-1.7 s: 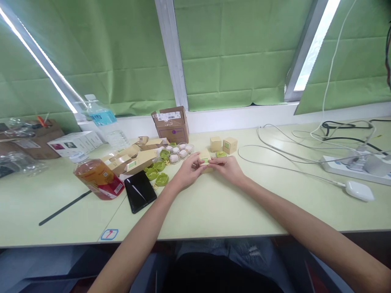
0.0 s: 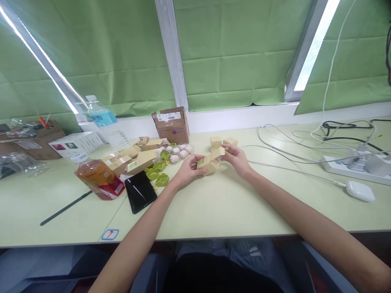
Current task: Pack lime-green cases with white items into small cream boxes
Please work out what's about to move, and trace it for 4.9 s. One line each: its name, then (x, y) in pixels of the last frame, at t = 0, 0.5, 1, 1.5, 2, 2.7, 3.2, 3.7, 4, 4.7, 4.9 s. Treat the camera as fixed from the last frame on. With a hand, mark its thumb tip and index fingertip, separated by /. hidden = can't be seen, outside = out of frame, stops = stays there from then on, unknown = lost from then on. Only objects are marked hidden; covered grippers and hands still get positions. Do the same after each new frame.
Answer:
small cream box with green label: (210, 160) (209, 159) (210, 161) (209, 161) (209, 161) (210, 164) (210, 164) (209, 167) stops
lime-green case with white item: (221, 155) (219, 155) (219, 159) (219, 162) (216, 162) (211, 159) hidden hidden hidden hidden hidden
left hand: (209, 172)/(206, 159) (209, 168)/(204, 157) (210, 171)/(205, 158) (208, 170)/(203, 157) (208, 170)/(203, 158) (217, 176)/(214, 160) (210, 163)/(210, 151) (206, 160)/(209, 156) (203, 161)/(210, 157) (209, 163)/(213, 159) (210, 163)/(212, 159)
right hand: (221, 152)/(220, 147) (218, 155)/(217, 150) (220, 154)/(216, 157) (220, 154)/(216, 158) (215, 157)/(215, 155) (211, 162)/(211, 155) (212, 160)/(208, 163) (212, 163)/(210, 150) (213, 165)/(210, 159) (212, 164)/(210, 164) (210, 168)/(209, 164)

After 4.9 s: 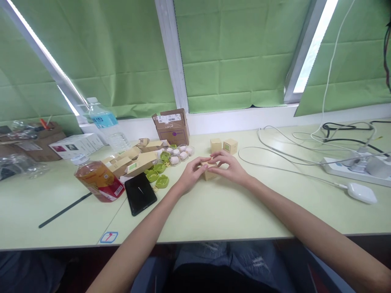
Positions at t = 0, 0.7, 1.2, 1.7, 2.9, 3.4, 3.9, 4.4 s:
small cream box with green label: (210, 171) (219, 154) (219, 151) stops
left hand: (210, 165)/(212, 161) (190, 162)/(190, 154) (185, 165)/(182, 155) (184, 165)/(180, 156) (171, 159)/(168, 149) (177, 166)/(176, 157) (176, 166)/(176, 157) (173, 165)/(165, 162)
right hand: (210, 170)/(209, 165) (221, 161)/(220, 146) (220, 160)/(219, 159) (217, 167)/(214, 162) (217, 168)/(213, 167) stops

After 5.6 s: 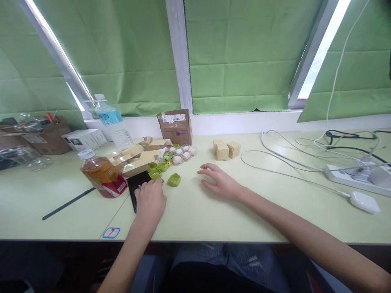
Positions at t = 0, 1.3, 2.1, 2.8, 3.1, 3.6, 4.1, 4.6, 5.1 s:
lime-green case: (174, 180) (206, 184) (208, 185) stops
left hand: (157, 190)/(161, 183) (184, 180)/(185, 186) (204, 178)/(206, 182) (209, 180)/(213, 183) (210, 182)/(215, 182) (211, 182)/(214, 180) (208, 181)/(214, 180) stops
right hand: (203, 181)/(197, 174) (209, 189)/(206, 189) (214, 179)/(208, 173) (212, 184)/(208, 178) (213, 181)/(209, 179) (214, 181)/(209, 173) (212, 183)/(208, 177) (212, 182)/(208, 180) (212, 183)/(210, 180)

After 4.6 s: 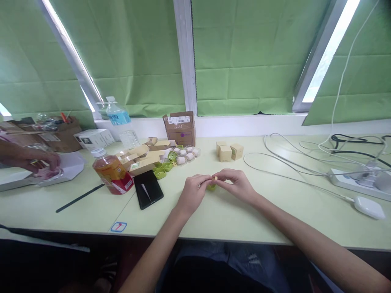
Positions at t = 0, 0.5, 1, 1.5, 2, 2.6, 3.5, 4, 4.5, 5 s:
lime-green case: (211, 187) (211, 187) (211, 187) (211, 185) (211, 185) (213, 186) (210, 184) (210, 173) stops
left hand: (211, 181)/(216, 181) (210, 179)/(215, 179) (213, 181)/(214, 176) (217, 193)/(217, 174) (216, 192)/(220, 179) (215, 192)/(222, 182) (216, 190)/(218, 179) (217, 180)/(206, 169) (218, 181)/(212, 174) (217, 179)/(215, 179)
right hand: (215, 182)/(211, 180) (215, 182)/(213, 180) (217, 180)/(217, 181) (217, 185)/(216, 187) (214, 188)/(214, 189) (214, 188)/(215, 191) (214, 186)/(210, 185) (214, 182)/(210, 177) (214, 181)/(213, 184) (216, 182)/(219, 190)

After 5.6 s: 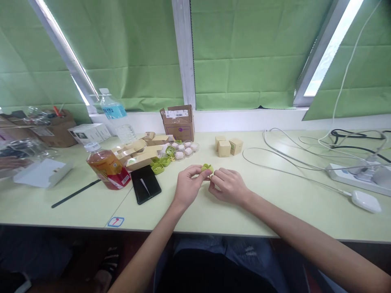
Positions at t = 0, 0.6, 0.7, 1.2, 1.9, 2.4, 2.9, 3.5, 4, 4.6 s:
lime-green case: (207, 169) (205, 170) (206, 170) (212, 167) (216, 167) (224, 161) (222, 162) (221, 163) (225, 161) (224, 161)
round white item: (179, 155) (179, 155) (179, 155) (179, 155) (179, 155) (187, 156) (194, 156) (197, 159) (206, 166) (204, 160)
clear plastic cover: hidden hidden hidden hidden hidden hidden (193, 158) (200, 158) (210, 172) (214, 177)
left hand: (212, 170)/(211, 175) (209, 168)/(206, 177) (210, 168)/(206, 176) (200, 172)/(198, 179) (178, 159)/(177, 155) (186, 156)/(184, 150) (189, 151)/(192, 150) (194, 148)/(200, 153) (216, 164)/(212, 165) (213, 158)/(205, 150)
right hand: (214, 180)/(215, 185) (212, 183)/(213, 188) (213, 181)/(214, 187) (219, 168)/(218, 170) (222, 162)/(225, 167) (227, 160)/(222, 162) (225, 163)/(221, 163) (225, 163)/(221, 163) (228, 160)/(227, 159) (227, 159)/(223, 160)

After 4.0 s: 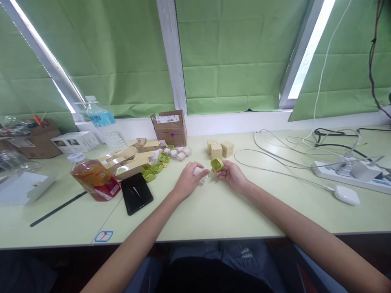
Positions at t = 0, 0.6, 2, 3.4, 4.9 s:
lime-green case: (217, 164) (216, 164) (211, 166) (203, 169) (203, 169)
round white item: (197, 171) (195, 165) (204, 166) (208, 169) (207, 168)
left hand: (207, 168)/(204, 170) (204, 163)/(197, 155) (208, 165)/(205, 161) (214, 176)/(207, 157) (205, 172)/(210, 160)
right hand: (220, 163)/(218, 163) (219, 163)/(215, 164) (213, 168)/(208, 159) (208, 175)/(203, 162) (210, 171)/(202, 162)

